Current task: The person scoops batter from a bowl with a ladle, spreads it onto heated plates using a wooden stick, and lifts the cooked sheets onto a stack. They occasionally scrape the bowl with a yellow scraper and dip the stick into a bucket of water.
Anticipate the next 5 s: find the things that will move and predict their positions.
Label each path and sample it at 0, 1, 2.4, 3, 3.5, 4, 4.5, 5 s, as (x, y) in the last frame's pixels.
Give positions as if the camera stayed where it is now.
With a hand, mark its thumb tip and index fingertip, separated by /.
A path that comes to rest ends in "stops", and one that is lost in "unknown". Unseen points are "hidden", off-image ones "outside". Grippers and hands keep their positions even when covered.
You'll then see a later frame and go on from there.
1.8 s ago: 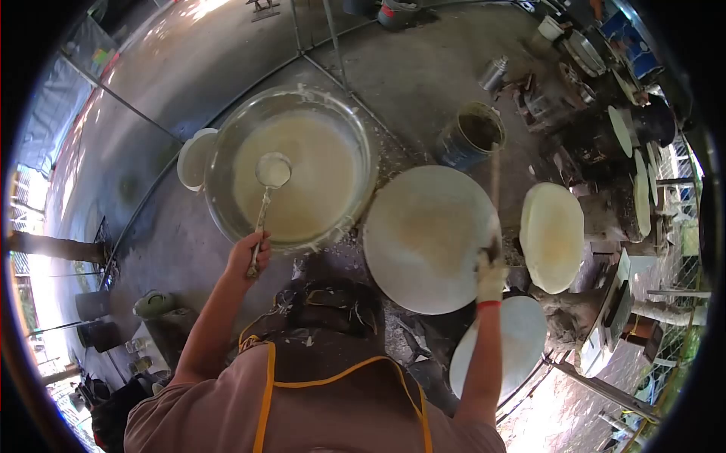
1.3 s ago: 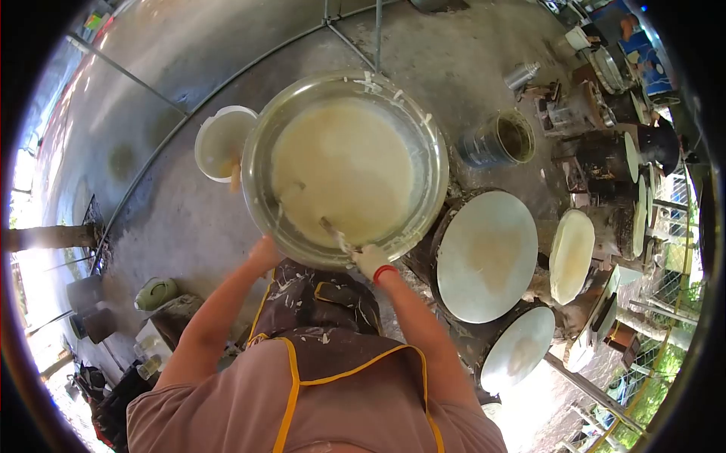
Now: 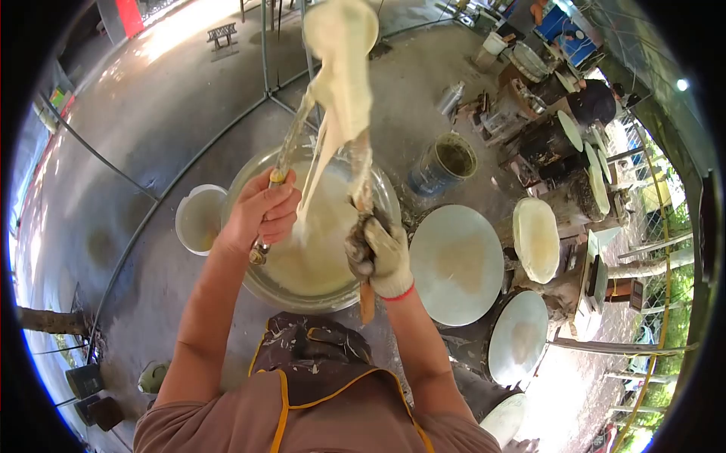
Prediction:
metal ladle: (304, 108) (556, 381) (551, 314) (541, 310) (529, 317) (538, 306) (510, 340) (507, 355)
long wooden spreading stick: (363, 198) (500, 392) (530, 359) (533, 348) (532, 364) (531, 349) (538, 347) (522, 361)
left hand: (289, 185)/(287, 193) (534, 393)/(532, 393) (529, 307)/(537, 303) (517, 292)/(531, 297) (502, 316)/(517, 313) (515, 338)/(511, 336) (483, 368)/(488, 359) (478, 384)/(483, 373)
right hand: (366, 223)/(355, 211) (487, 420)/(494, 410) (528, 366)/(523, 361) (529, 357)/(527, 354) (534, 371)/(529, 367) (535, 357)/(531, 354) (540, 359)/(535, 356) (525, 377)/(521, 373)

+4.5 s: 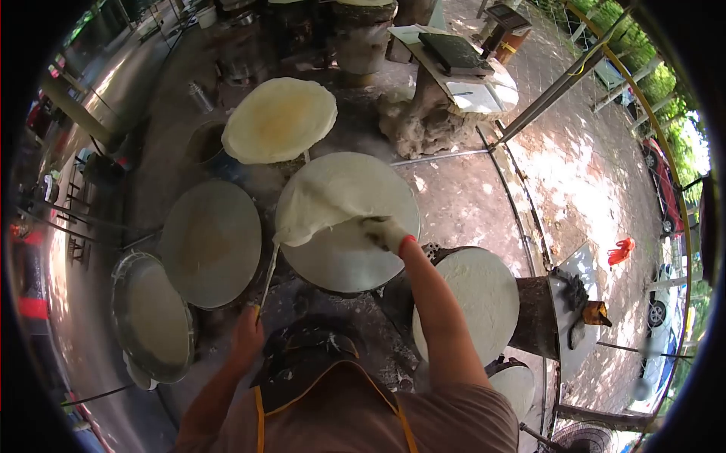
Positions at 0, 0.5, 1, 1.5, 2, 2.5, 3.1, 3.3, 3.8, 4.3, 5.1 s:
metal ladle: (273, 260) (286, 279) (242, 276) (155, 252) (145, 271) (187, 306) (246, 328) (248, 325) (244, 314) (279, 330) (276, 298)
long wooden spreading stick: (349, 215) (344, 251) (358, 287) (264, 270) (307, 292) (341, 303) (376, 303) (400, 265) (371, 279) (370, 270) (360, 298)
left hand: (259, 321)/(254, 308) (270, 340)/(262, 326) (224, 325)/(220, 311) (153, 312)/(158, 307) (148, 327)/(151, 319) (186, 359)/(192, 353) (241, 384)/(245, 375) (235, 377)/(241, 369) (228, 352)/(235, 348) (260, 360)/(266, 360) (265, 333)/(268, 335)
right hand: (372, 223)/(368, 223) (378, 261)/(373, 259) (344, 320)/(343, 311) (251, 289)/(261, 287) (288, 306)/(293, 304) (334, 326)/(339, 323) (376, 329)/(379, 324) (388, 290)/(395, 279) (367, 301)/(370, 293) (376, 288)/(376, 281) (357, 326)/(357, 316)

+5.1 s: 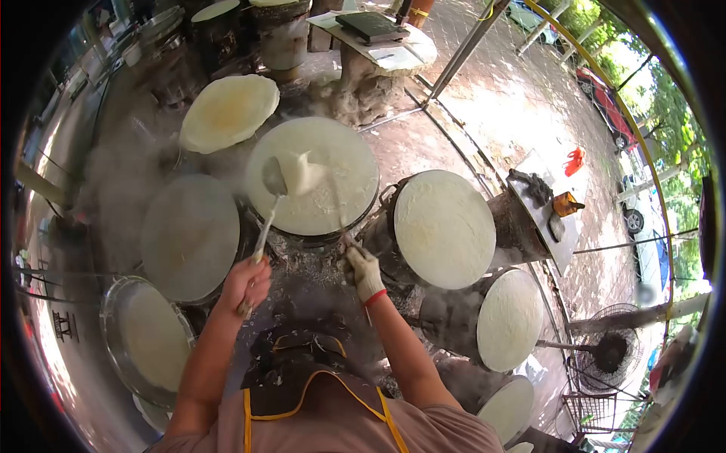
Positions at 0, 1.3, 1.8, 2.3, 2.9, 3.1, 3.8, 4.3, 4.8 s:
metal ladle: (269, 219) (170, 212) (145, 222) (134, 241) (122, 267) (109, 274) (123, 345) (134, 354) (138, 360)
long wooden spreading stick: (343, 221) (207, 229) (190, 234) (189, 232) (170, 246) (191, 220) (197, 225) (194, 210) (210, 246)
left hand: (265, 259)/(268, 262) (167, 253)/(162, 238) (139, 271)/(135, 250) (127, 287)/(127, 270) (130, 317)/(122, 300) (132, 319)/(127, 308) (151, 367)/(149, 361) (165, 375)/(161, 369) (165, 386)/(163, 378)
right hand: (349, 248)/(345, 242) (211, 250)/(218, 245) (192, 248)/(198, 244) (190, 243)/(196, 241) (185, 248)/(189, 247) (200, 237)/(202, 232) (200, 223)/(202, 227) (196, 214)/(200, 218) (215, 244)/(221, 246)

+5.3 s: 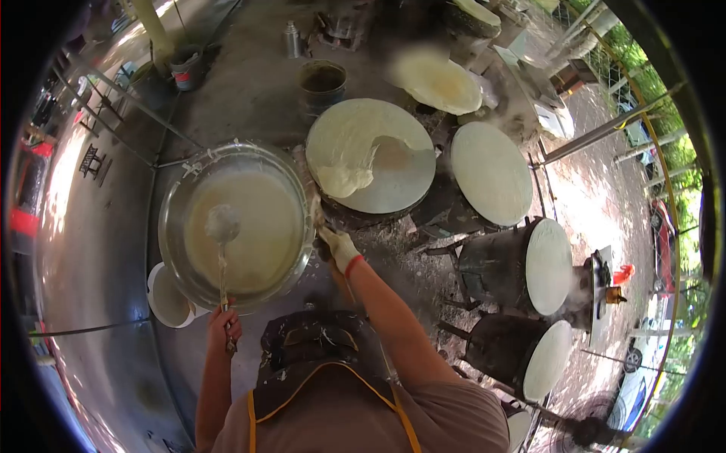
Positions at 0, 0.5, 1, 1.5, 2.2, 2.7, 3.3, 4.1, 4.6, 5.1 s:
metal ladle: (222, 258) (214, 264) (275, 269) (361, 255) (331, 228) (362, 223) (372, 221) (372, 196) (325, 232) (329, 287)
long wooden spreading stick: (321, 224) (360, 224) (373, 239) (426, 201) (425, 195) (416, 177) (418, 188) (393, 211) (414, 225) (329, 224)
left hand: (229, 310)/(233, 300) (218, 323)/(224, 313) (277, 327)/(281, 312) (360, 315)/(362, 303) (333, 291)/(333, 278) (360, 278)/(361, 268) (374, 266)/(376, 263) (377, 229)/(376, 232) (332, 270)/(335, 269) (354, 322)/(352, 320)
right hand: (328, 231)/(323, 232) (342, 240)/(342, 240) (377, 263)/(379, 262) (427, 226)/(426, 227) (427, 205)/(426, 198) (429, 193)/(425, 189) (436, 202)/(430, 200) (405, 235)/(399, 238) (403, 233)/(402, 227) (341, 276)/(337, 266)

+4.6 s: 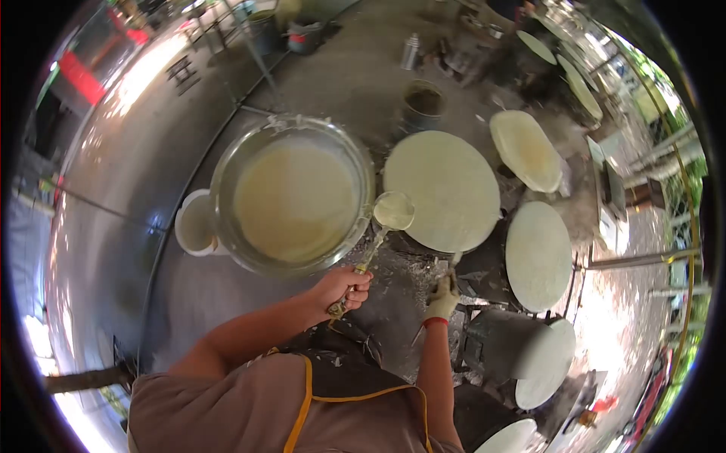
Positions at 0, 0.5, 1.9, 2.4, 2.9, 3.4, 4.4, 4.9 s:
metal ladle: (378, 240) (358, 289) (286, 155) (301, 162) (318, 163) (336, 170) (351, 177) (351, 182)
long wooden spreading stick: (451, 272) (383, 234) (296, 127) (318, 130) (343, 131) (365, 146) (389, 158) (386, 169)
yellow plastic scraper: hidden hidden (217, 223) (194, 245) (169, 230) (249, 167) (335, 253) (313, 147)
left hand: (367, 276)/(371, 276) (363, 330)/(362, 327) (219, 232)/(219, 230) (207, 241)/(209, 241) (168, 220)/(168, 223) (246, 161)/(244, 161) (330, 246)/(331, 244) (306, 145)/(304, 144)
right hand: (439, 274)/(440, 269) (370, 284)/(371, 275) (290, 154)/(285, 153) (300, 169)/(300, 162) (318, 168)/(318, 163) (336, 177)/(334, 173) (346, 186)/(348, 182) (344, 189)/(346, 184)

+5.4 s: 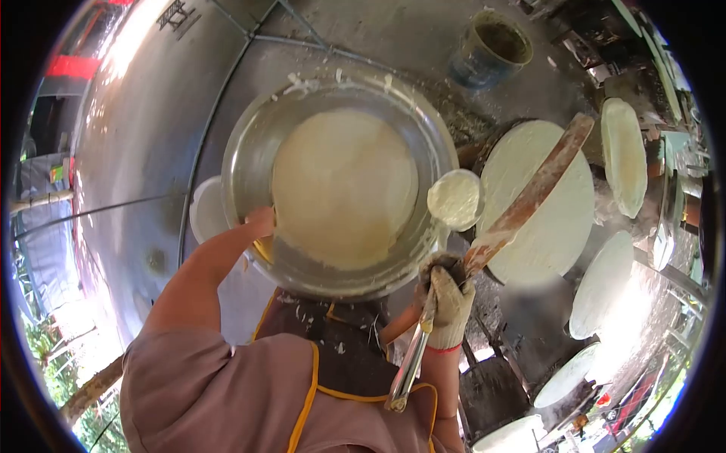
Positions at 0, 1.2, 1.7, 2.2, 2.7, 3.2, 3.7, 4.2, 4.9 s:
metal ladle: (439, 255) (433, 250) (403, 300) (327, 308) (400, 428) outside outside outside outside
long wooden spreading stick: (501, 230) (499, 222) (451, 252) (364, 270) (463, 415) outside outside outside outside
yellow plastic scraper: (263, 243) (328, 110) (243, 230) (209, 216) (209, 216) hidden hidden hidden hidden
left hand: (271, 221)/(269, 218) (299, 119)/(312, 119) (213, 254)/(207, 246) (206, 257)/(196, 247) (361, 449)/(359, 451) outside outside outside outside
right hand: (434, 270)/(435, 257) (428, 272)/(430, 259) (398, 307)/(397, 293) (327, 312)/(327, 297) (393, 412)/(401, 406) outside outside outside outside

